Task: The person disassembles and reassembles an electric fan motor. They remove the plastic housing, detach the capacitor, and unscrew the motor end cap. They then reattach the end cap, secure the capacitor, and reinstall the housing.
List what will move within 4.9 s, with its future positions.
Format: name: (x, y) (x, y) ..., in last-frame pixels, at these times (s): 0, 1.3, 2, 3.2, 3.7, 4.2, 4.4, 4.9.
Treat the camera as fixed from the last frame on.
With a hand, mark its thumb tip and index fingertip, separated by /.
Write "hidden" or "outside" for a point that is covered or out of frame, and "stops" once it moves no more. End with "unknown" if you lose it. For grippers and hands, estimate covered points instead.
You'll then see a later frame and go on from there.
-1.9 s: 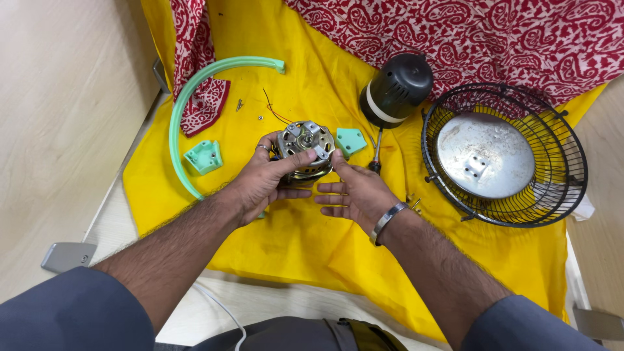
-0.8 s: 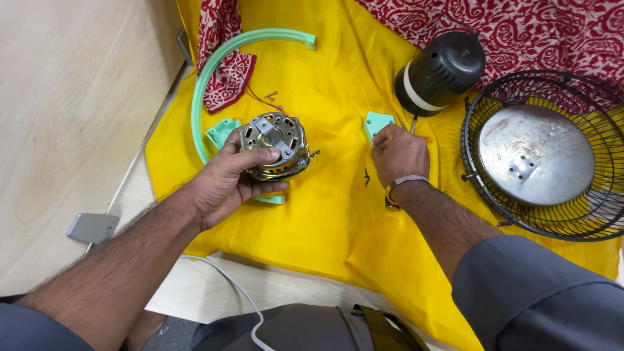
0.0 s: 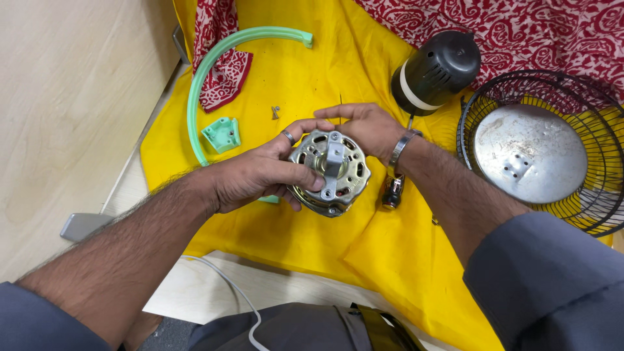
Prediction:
metal fan motor: (329, 173) (303, 154) (308, 167) (323, 173) (322, 167) (322, 159) (312, 160) (307, 150)
black box capacitor: hidden (343, 110) (325, 71) (300, 143) (319, 128) (320, 136) (304, 135) (291, 122)
left hand: (317, 182)/(330, 131) (286, 150)/(303, 131) (294, 158)/(303, 144) (301, 163)/(310, 150) (338, 176)/(302, 141) (311, 149)/(317, 124) (297, 146)/(315, 125) (303, 138)/(309, 126)
right hand: (330, 132)/(319, 122) (335, 114)/(337, 120) (337, 69)/(327, 76) (309, 134)/(326, 144) (332, 121)/(336, 127) (326, 116)/(332, 104) (312, 122)/(322, 105) (317, 98)/(323, 89)

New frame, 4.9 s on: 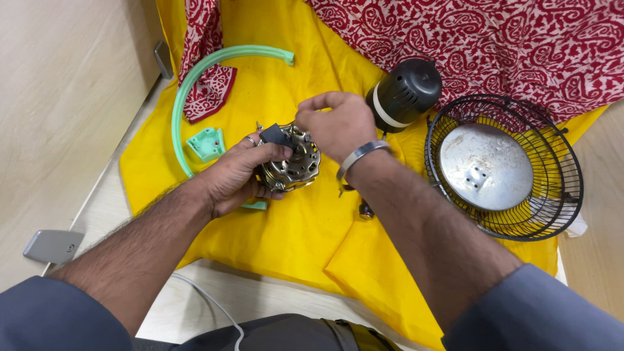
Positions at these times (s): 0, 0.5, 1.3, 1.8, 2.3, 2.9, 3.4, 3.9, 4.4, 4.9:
metal fan motor: (291, 162) (288, 159) (284, 163) (283, 163) (283, 163) (277, 160) (277, 160) (280, 163) (283, 162) (285, 158)
black box capacitor: (275, 137) (268, 134) (269, 133) (267, 132) (268, 132) (261, 134) (261, 131) (261, 132) (265, 133) (268, 129)
black and red handled screwdriver: (367, 208) (367, 208) (367, 208) (367, 208) (367, 208) (367, 208) (367, 208) (367, 208) (367, 208) (375, 186)
left hand: (287, 151)/(292, 140) (280, 146)/(291, 140) (281, 144)/(290, 143) (281, 144)/(291, 142) (280, 149)/(289, 138) (254, 124)/(282, 136) (253, 123)/(281, 134) (278, 154)/(284, 136) (283, 159)/(277, 129) (275, 144)/(278, 133)
right hand: (299, 115)/(304, 107) (307, 100)/(316, 93) (283, 127)/(287, 107) (279, 126)/(295, 98) (283, 125)/(294, 108) (270, 126)/(272, 120) (273, 126)/(281, 122) (274, 127)/(286, 122) (288, 119)/(293, 117) (360, 194)/(377, 180)

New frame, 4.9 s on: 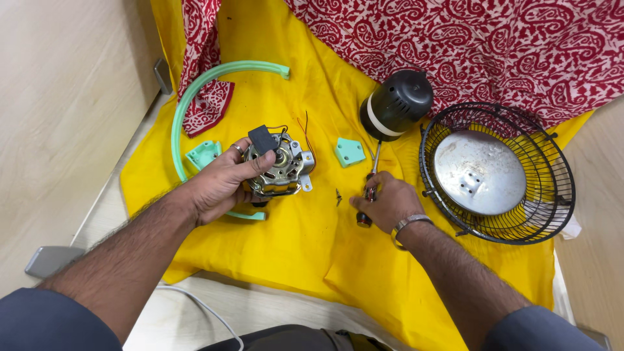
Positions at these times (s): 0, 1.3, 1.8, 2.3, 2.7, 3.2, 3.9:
black and red handled screwdriver: (370, 193) (393, 65) (320, 64) (319, 68) (316, 76) (317, 75) (315, 65)
left hand: (270, 155)/(272, 143) (273, 158)/(272, 140) (273, 156)/(271, 136) (275, 154)/(270, 135) (268, 147)/(261, 125) (265, 145)/(265, 125) (267, 147)/(266, 128)
right hand: (356, 201)/(373, 186) (391, 46)/(445, 6) (326, 52)/outside (318, 61)/outside (317, 68)/(361, 9) (315, 68)/(361, 11) (315, 58)/outside

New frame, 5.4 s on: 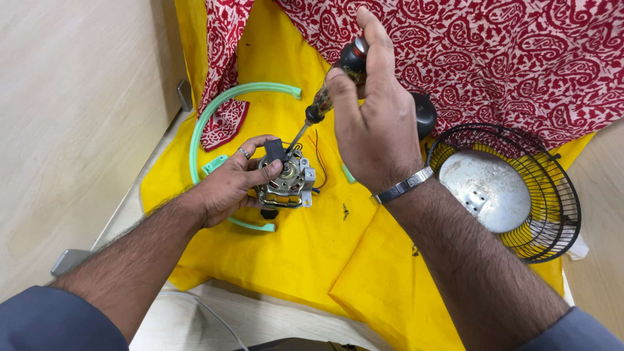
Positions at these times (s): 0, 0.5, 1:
black and red handled screwdriver: (330, 94) (325, 75) (330, 79)
right hand: (335, 69)/(369, 7) (316, 76)/(356, 34) (316, 85)/(358, 42)

